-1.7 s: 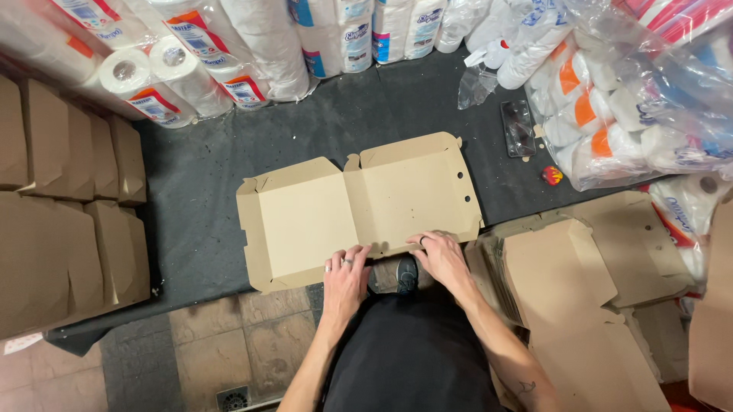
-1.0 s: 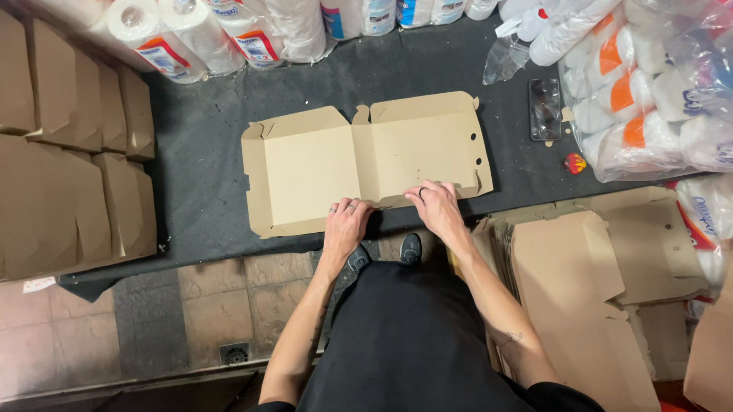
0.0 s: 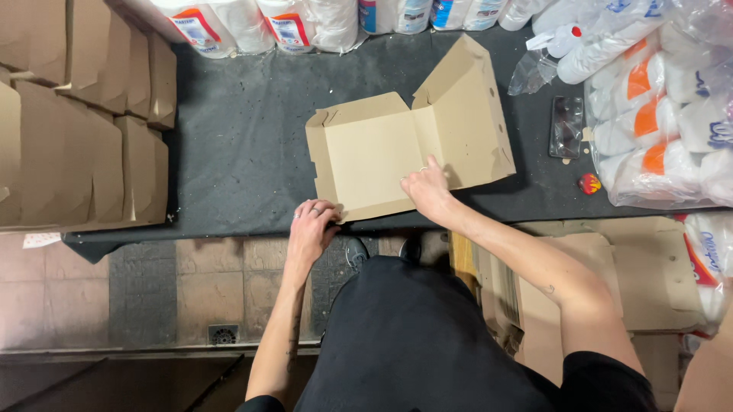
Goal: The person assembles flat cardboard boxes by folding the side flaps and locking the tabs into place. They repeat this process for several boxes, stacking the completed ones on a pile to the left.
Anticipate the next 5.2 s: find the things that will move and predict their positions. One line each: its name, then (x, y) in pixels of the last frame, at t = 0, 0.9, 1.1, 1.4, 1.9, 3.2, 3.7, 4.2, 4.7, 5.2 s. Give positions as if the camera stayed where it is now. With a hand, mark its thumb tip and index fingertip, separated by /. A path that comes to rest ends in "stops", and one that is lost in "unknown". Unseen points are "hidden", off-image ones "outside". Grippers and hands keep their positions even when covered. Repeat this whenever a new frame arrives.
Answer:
brown cardboard clamshell box: (415, 143) (411, 141) (412, 140) (412, 140) (422, 141) (360, 133) (348, 133) (348, 132) (353, 138) (356, 141)
left hand: (338, 231)/(337, 220) (354, 212)/(352, 204) (353, 212)/(353, 198) (348, 214)/(340, 204) (334, 219)/(338, 221) (387, 208)/(380, 200) (390, 199)/(381, 195) (391, 202)/(386, 199) (371, 208)/(379, 192) (324, 191)/(325, 192)
right hand: (428, 192)/(418, 194) (371, 205)/(373, 206) (370, 204)/(374, 207) (369, 207)/(381, 214) (378, 226)/(398, 228) (419, 239)/(427, 220) (441, 226)/(439, 224) (421, 210)/(424, 195) (444, 209)/(440, 201) (352, 205)/(352, 191)

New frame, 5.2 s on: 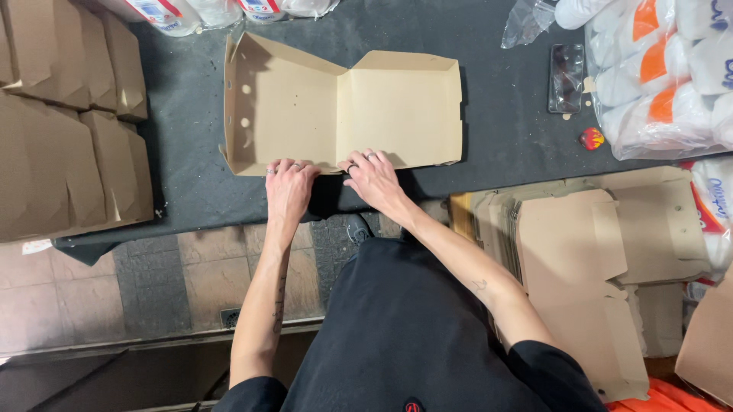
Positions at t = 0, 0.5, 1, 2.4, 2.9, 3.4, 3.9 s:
brown cardboard clamshell box: (344, 114) (343, 112) (339, 109) (340, 101) (368, 96) (372, 97) (374, 99)
left hand: (316, 172)/(317, 172) (326, 171)/(325, 174) (324, 174)/(326, 175) (323, 213)/(328, 215) (389, 197)/(388, 197) (389, 195)/(397, 188) (323, 202)/(329, 197)
right hand: (347, 183)/(345, 169) (360, 171)/(364, 173) (349, 164)/(350, 161) (351, 221)/(342, 201) (414, 202)/(415, 195) (402, 198)/(405, 181) (409, 197)/(409, 194)

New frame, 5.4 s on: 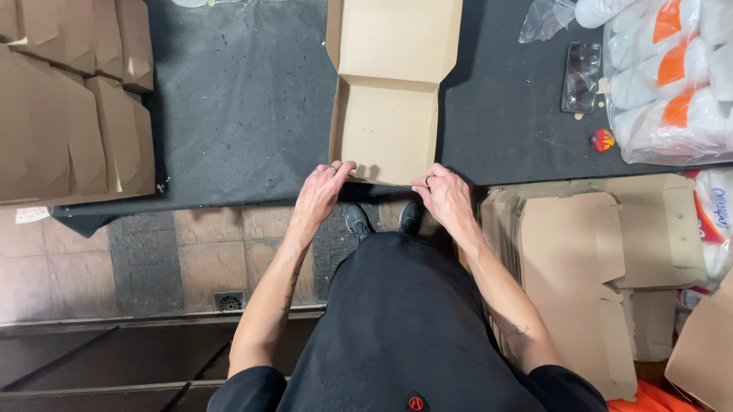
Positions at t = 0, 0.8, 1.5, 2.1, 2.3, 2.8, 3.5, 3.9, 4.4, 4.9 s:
brown cardboard clamshell box: (389, 85) (388, 83) (382, 131) (383, 134) (383, 133) (319, 144) outside outside hidden hidden
left hand: (337, 182)/(350, 170) (327, 189)/(342, 182) (289, 148)/(320, 153) (339, 164)/(326, 163) (349, 170)/(335, 162) (323, 190)/(300, 181) outside outside (205, 106)/(201, 105) (442, 190)/(438, 192)
right hand: (415, 190)/(415, 189) (433, 62)/(452, 52) (462, 146)/(441, 152) (419, 178)/(435, 168) (419, 173)/(432, 171) (360, 214)/(367, 188) (366, 220)/(363, 215) (377, 221)/(375, 215) (417, 224)/(416, 214) (525, 247)/(541, 246)

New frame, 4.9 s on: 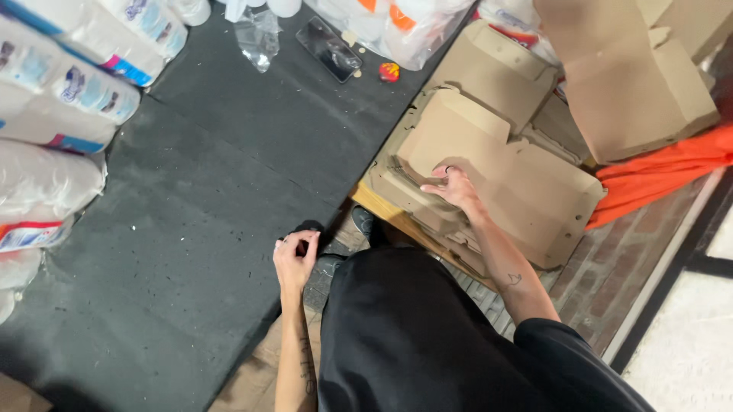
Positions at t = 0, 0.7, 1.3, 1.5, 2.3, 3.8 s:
brown cardboard clamshell box: (502, 172) (503, 178) (503, 177) (507, 174) (420, 152) (236, 189)
left hand: (317, 233)/(316, 237) (321, 230)/(317, 232) (318, 232)/(314, 234) (316, 232)/(313, 234) (314, 238)/(308, 246) (272, 227)/(269, 230)
right hand: (422, 190)/(433, 175) (440, 178)/(433, 175) (441, 185)/(427, 185) (465, 191)/(453, 179) (407, 268)/(413, 271) (292, 211)/(285, 203)

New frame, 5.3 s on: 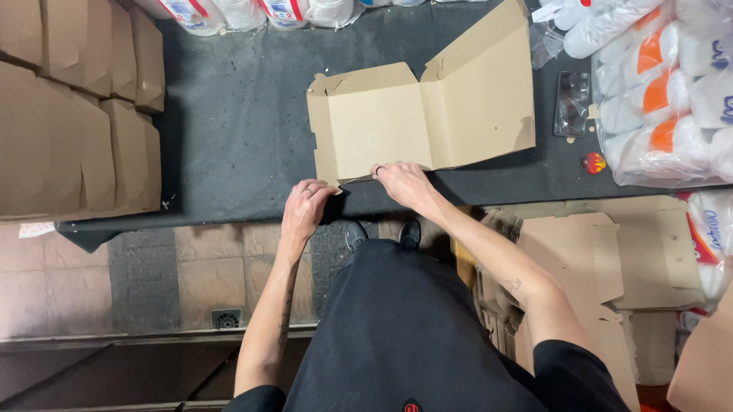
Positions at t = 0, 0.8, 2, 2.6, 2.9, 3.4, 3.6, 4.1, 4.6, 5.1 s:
brown cardboard clamshell box: (426, 114) (426, 117) (380, 121) (344, 113) (360, 112) (353, 112) (358, 118) stops
left hand: (329, 194)/(334, 193) (351, 184)/(344, 181) (368, 193)/(363, 185) (385, 176)/(377, 173) (386, 175)/(378, 173) (380, 179)/(379, 175) (348, 188)/(360, 173) (339, 180)/(340, 180) (330, 173)/(334, 173) (327, 167)/(328, 170)
right hand: (375, 177)/(380, 178) (377, 182)/(373, 181) (447, 153)/(444, 136) (440, 191)/(442, 185) (427, 184)/(425, 180) (430, 187)/(429, 176) (453, 185)/(450, 177) (361, 189)/(363, 179) (359, 179)/(366, 177) (368, 181)/(371, 182)

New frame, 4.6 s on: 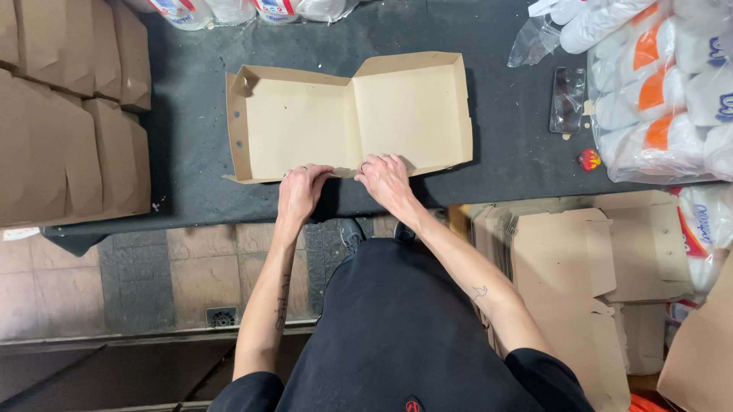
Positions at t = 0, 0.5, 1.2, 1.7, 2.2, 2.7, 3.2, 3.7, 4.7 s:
brown cardboard clamshell box: (353, 120) (353, 121) (344, 119) (340, 120) (346, 110) (365, 108) (380, 99) (388, 98) (386, 101)
left hand: (329, 174)/(332, 173) (325, 168)/(326, 170) (313, 177)/(314, 176) (314, 179)/(316, 178) (289, 189)/(298, 185) (350, 225)/(367, 206) (394, 200)/(391, 196) (404, 194)/(404, 194) (317, 198)/(320, 199)
right hand: (357, 178)/(365, 176) (366, 181)/(370, 182) (351, 174)/(346, 172) (338, 174)/(328, 165) (357, 169)/(340, 156) (383, 215)/(378, 202) (410, 205)/(410, 198) (426, 199)/(425, 197) (412, 197)/(409, 195)

